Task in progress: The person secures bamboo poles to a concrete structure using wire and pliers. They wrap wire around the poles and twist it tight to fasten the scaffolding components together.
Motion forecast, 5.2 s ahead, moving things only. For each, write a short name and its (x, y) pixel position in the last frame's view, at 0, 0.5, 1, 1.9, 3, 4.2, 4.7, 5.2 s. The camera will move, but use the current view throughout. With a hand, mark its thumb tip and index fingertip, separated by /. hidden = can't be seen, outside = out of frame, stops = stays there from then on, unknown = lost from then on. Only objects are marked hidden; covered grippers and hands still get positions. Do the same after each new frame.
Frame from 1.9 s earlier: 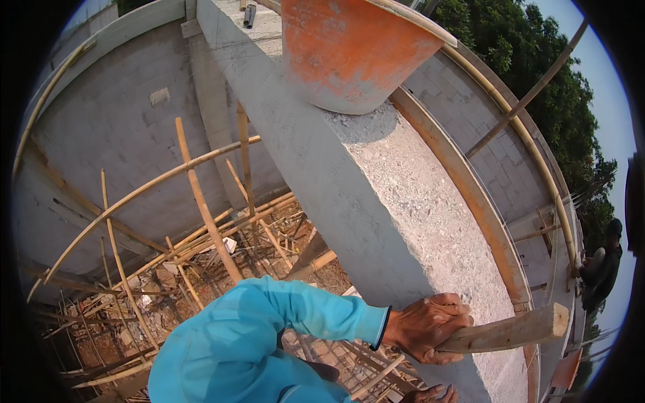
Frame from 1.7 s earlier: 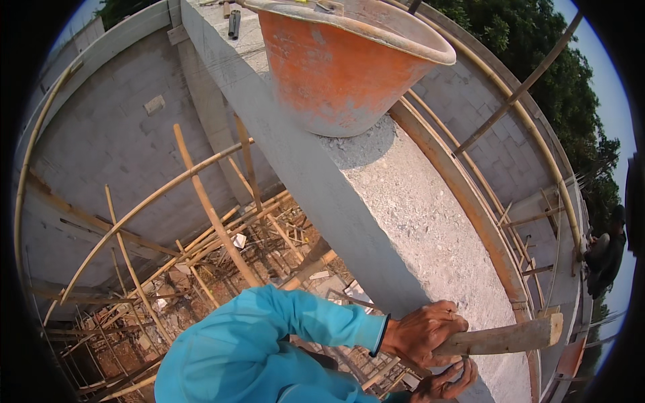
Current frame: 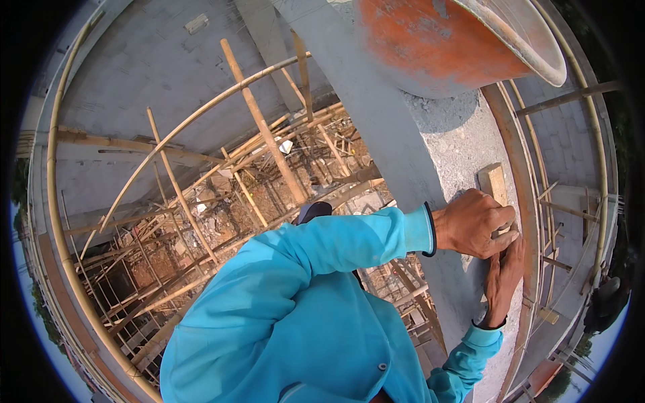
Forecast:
left hand: (505, 238)/(497, 223) (495, 244)/(487, 229) (400, 217)/(409, 191) (294, 19)/outside outside outside outside outside
right hand: (493, 243)/(510, 223) (475, 234)/(505, 221) (480, 240)/(505, 238) (492, 237)/(513, 240) (491, 244)/(513, 245) outside outside unknown

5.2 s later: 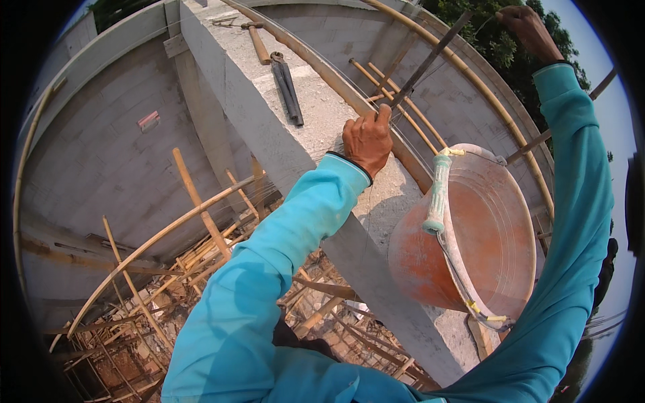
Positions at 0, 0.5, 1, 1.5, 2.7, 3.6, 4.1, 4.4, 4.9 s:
black-handled pincer pliers: (286, 89) (286, 89) (284, 84) (343, 15) hidden outside (342, 399) (344, 391) (338, 370)
left hand: (380, 121)/(382, 114) (391, 130)/(387, 127) (408, 147)/(400, 139) (404, 137)/(384, 120) (321, 110)/(310, 99) (314, 102)/(304, 97) (295, 102)/(286, 99) (287, 118)/(280, 111) (340, 347)/(336, 350)
right hand: (495, 11)/(496, 15) outside (283, 100)/(311, 104) (355, 48)/(364, 48) unknown

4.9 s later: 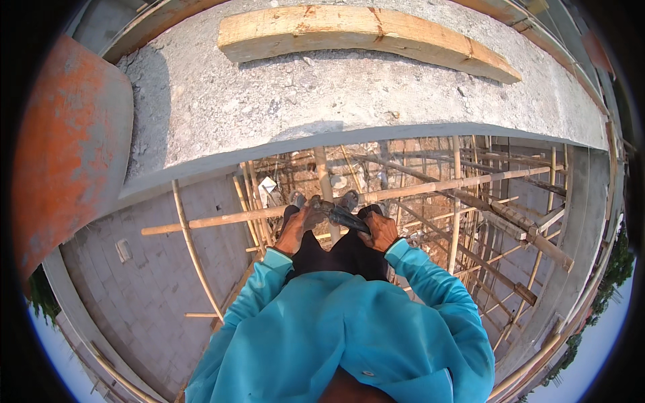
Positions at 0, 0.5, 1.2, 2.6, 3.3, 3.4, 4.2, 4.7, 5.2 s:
black-handled pincer pliers: (348, 220) (333, 239) (334, 185) (346, 130) (350, 122) (343, 119) (338, 114) (343, 105) (348, 119)
thin tie wire strands: hidden hidden hidden (249, 140) (315, 131) (318, 133) (321, 137) (325, 129) (326, 133)
left hand: (306, 206)/(319, 207) (300, 155)/(306, 154) (271, 133)/(269, 129) (264, 135)/(268, 124) (317, 144)/(327, 142) (320, 144)/(330, 144) (321, 144)/(324, 143) (320, 138)/(321, 134) (326, 139)/(330, 138)
right hand: (359, 235)/(364, 221) (354, 250)/(354, 237) (345, 201)/(345, 189) (339, 147)/(342, 141) (335, 136)/(339, 130) (328, 134)/(331, 126) (323, 126)/(325, 119) (326, 116)/(332, 106) (333, 125)/(334, 117)

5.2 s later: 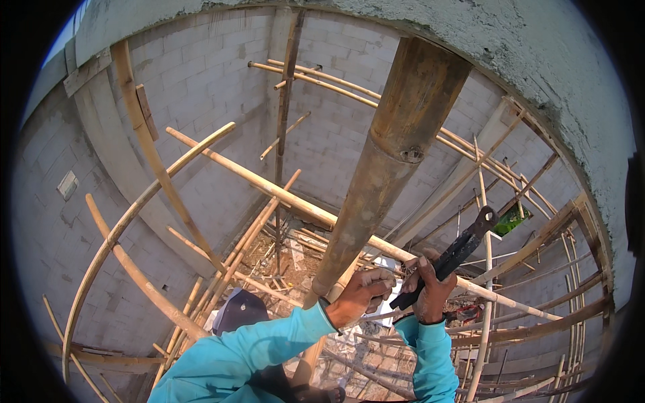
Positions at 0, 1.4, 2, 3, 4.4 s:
black-handled pincer pliers: (450, 258) (459, 253) hidden hidden (415, 301)
thin tie wire strands: (397, 272) hidden hidden hidden (346, 157)
left hand: (392, 281)/(395, 285) (380, 205)/(351, 173) (378, 200)/(345, 168) (382, 209)/(347, 178) (369, 200)/(345, 170)

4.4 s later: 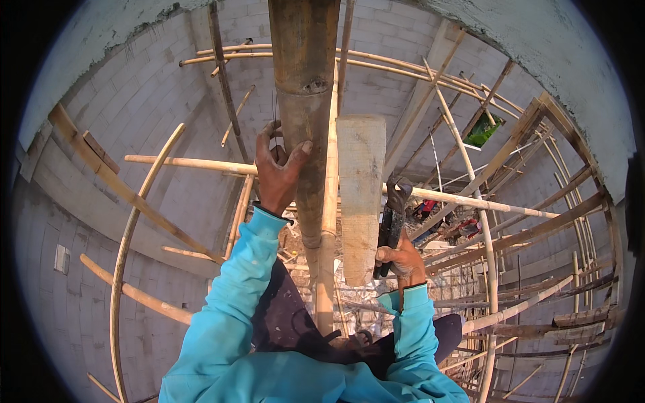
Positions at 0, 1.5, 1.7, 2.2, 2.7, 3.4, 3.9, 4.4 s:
short wooden block: (361, 196) (271, 65) (277, 59) (269, 73) (275, 113) (332, 117) (327, 91) (328, 77)
black-handled pincer pliers: (391, 224) (389, 213) (383, 203) (354, 169) (350, 193) (366, 173) (353, 157) (349, 139)
thin tie wire strands: (275, 113) (265, 51) (271, 47) (246, 40) (253, 78) (338, 112) (346, 88) (294, 90)
left hand: (308, 143)/(281, 125) (296, 62)/(259, 50) (302, 64)/(260, 50) (273, 55)/(272, 49) (310, 109)/(253, 97) (357, 140)/(335, 121) (359, 103)/(312, 89) (333, 90)/(253, 55)
right hand: (374, 252)/(372, 229) (363, 221)/(367, 213) (358, 212)/(362, 204) (317, 185)/(336, 174) (302, 201)/(323, 187) (336, 202)/(343, 166) (311, 180)/(334, 150) (315, 162)/(328, 139)

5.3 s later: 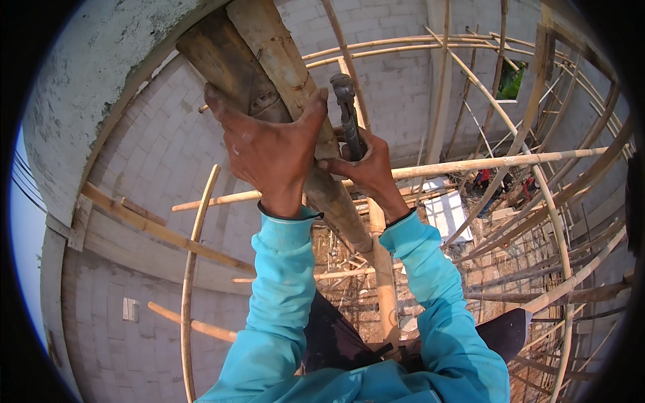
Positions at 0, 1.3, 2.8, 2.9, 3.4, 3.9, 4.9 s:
short wooden block: (294, 86) (270, 125) (242, 94) (238, 96) (234, 99) (231, 99) (236, 94)
black-handled pincer pliers: (350, 123) (327, 183) (351, 108) (344, 147) (230, 91) (221, 114) hidden
thin tie wire strands: (262, 101) (238, 150) (242, 102) hidden hidden hidden hidden
left hand: (316, 97)/(206, 96) (278, 165)/(241, 150) (257, 104)/(237, 90) (252, 105)/(236, 90) (240, 106)/(232, 89) (234, 109)/(235, 92) (242, 102)/(237, 86)
right hand: (321, 165)/(331, 134) (303, 211)/(320, 180) (327, 103)/(325, 102) (303, 102)/(298, 102) (293, 103)/(289, 104) (274, 107)/(271, 107) (295, 86)/(292, 87)

